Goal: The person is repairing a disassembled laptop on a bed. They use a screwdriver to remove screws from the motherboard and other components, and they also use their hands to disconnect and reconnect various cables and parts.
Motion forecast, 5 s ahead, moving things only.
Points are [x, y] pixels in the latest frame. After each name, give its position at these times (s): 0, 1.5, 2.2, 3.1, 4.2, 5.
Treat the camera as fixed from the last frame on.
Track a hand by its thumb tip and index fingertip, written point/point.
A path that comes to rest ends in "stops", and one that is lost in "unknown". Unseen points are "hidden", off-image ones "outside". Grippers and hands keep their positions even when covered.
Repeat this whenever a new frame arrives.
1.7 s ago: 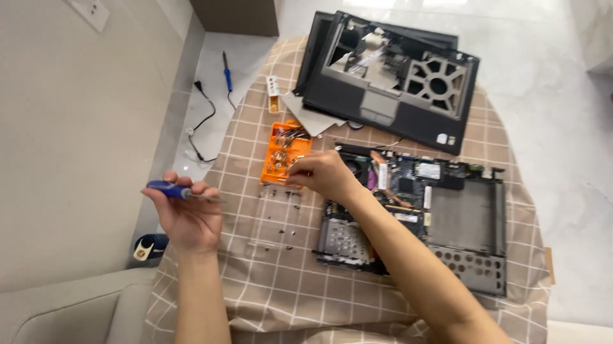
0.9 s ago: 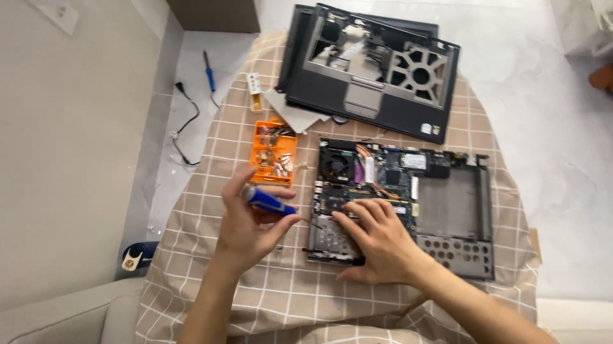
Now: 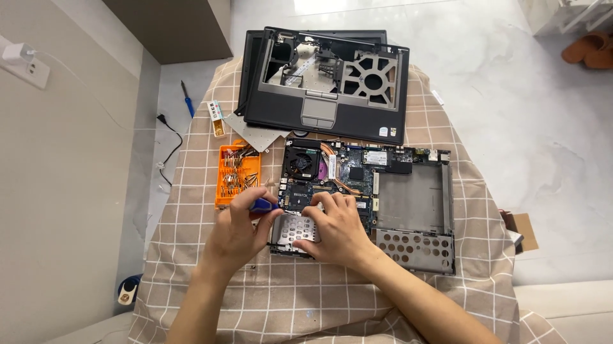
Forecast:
blue-handled screwdriver: [265, 205] [261, 254] [268, 259] hidden hidden hidden
left hand: [278, 211]/[265, 188] [272, 258]/[261, 244] [275, 264]/[267, 247] [274, 264]/[268, 256] [274, 263]/[267, 259] [259, 269]/[282, 252]
right hand: [298, 244]/[306, 216] [293, 247]/[290, 232] [292, 247]/[290, 234] [292, 247]/[290, 233] [292, 247]/[288, 234] [280, 272]/[274, 263]

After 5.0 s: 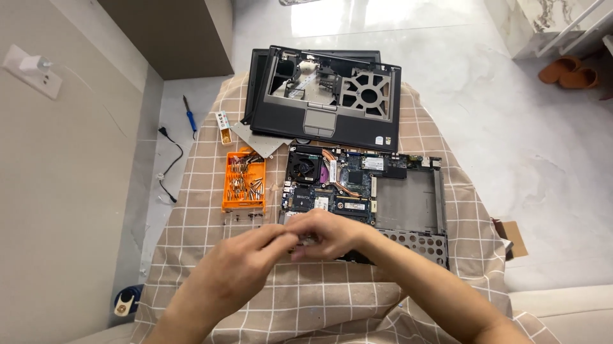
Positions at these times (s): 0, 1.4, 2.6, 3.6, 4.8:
blue-handled screwdriver: hidden hidden [274, 235] [202, 243] [303, 223]
left hand: [272, 254]/[294, 238] [287, 260]/[312, 222] [284, 240]/[271, 221] [206, 238]/[193, 226] [299, 231]/[305, 214]
right hand: [290, 259]/[284, 253] [290, 230]/[275, 233] [277, 254]/[265, 230] [244, 274]/[244, 252] [318, 224]/[312, 221]

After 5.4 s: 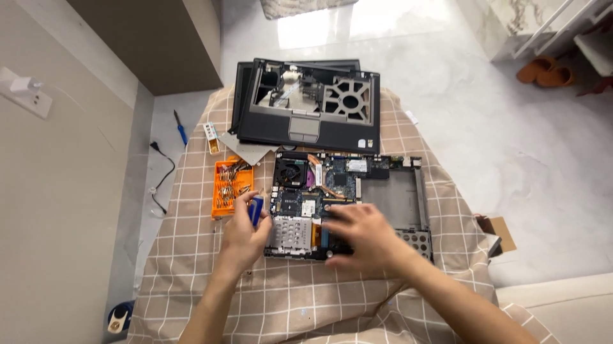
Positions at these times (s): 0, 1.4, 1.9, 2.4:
right hand: [324, 264]/[318, 224] [379, 118]/[392, 108] [407, 170]/[432, 167] [415, 185]/[429, 155]

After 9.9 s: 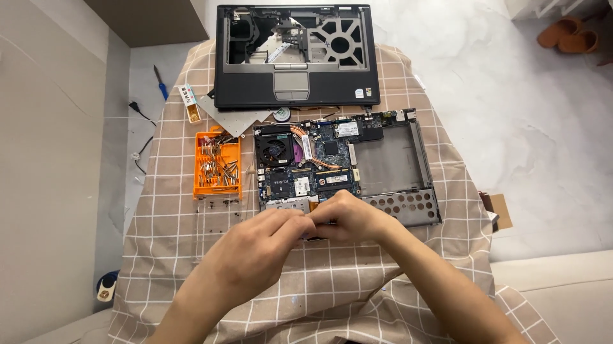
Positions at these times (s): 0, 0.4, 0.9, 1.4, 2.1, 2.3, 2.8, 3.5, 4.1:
blue-handled screwdriver: [256, 217] [248, 222] [278, 230] [303, 227] hidden hidden hidden hidden hidden
left hand: [288, 234]/[308, 232] [242, 233]/[238, 207] [272, 244]/[273, 225] [294, 245]/[301, 232] [301, 246]/[318, 237] [304, 243]/[324, 232] [314, 241]/[334, 230] [336, 230]/[313, 236] [345, 239]/[310, 232]
right hand: [306, 231]/[304, 233] [326, 262]/[314, 240] [321, 234]/[314, 227] [305, 236]/[303, 228] [312, 230]/[309, 230] [313, 228]/[312, 230] [315, 228]/[314, 231] [306, 246]/[317, 245] [300, 250]/[321, 235]

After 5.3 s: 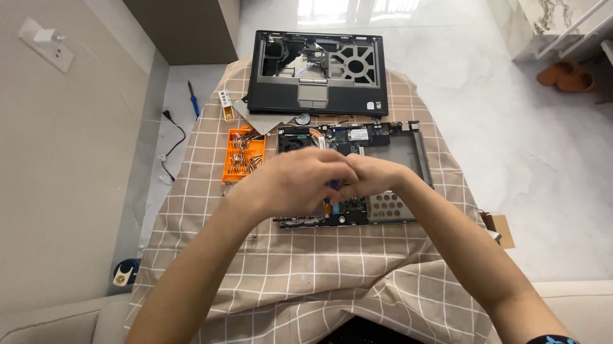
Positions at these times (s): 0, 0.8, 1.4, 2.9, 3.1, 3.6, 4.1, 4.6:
blue-handled screwdriver: [333, 185] hidden hidden [280, 186] [238, 185] hidden hidden hidden
black laptop palmrest cover with touchpad: [318, 73] [318, 73] [318, 73] [318, 73] [318, 73] [318, 73] [316, 68] [343, 19]
thin silver metal plate: [262, 118] [262, 118] [262, 118] [262, 118] [262, 118] [262, 118] [267, 118] [266, 82]
left hand: [334, 197]/[352, 182] [330, 217]/[347, 206] [343, 210]/[329, 203] [296, 174]/[263, 182] [249, 173]/[216, 183] [163, 65]/[169, 47] [262, 118]/[245, 89] [232, 70]/[232, 76]
right hand: [331, 201]/[332, 190] [328, 219]/[331, 224] [318, 222]/[327, 211] [292, 215]/[291, 203] [263, 212]/[265, 207] [309, 119]/[307, 84] [329, 111]/[312, 70] [350, 75]/[346, 19]

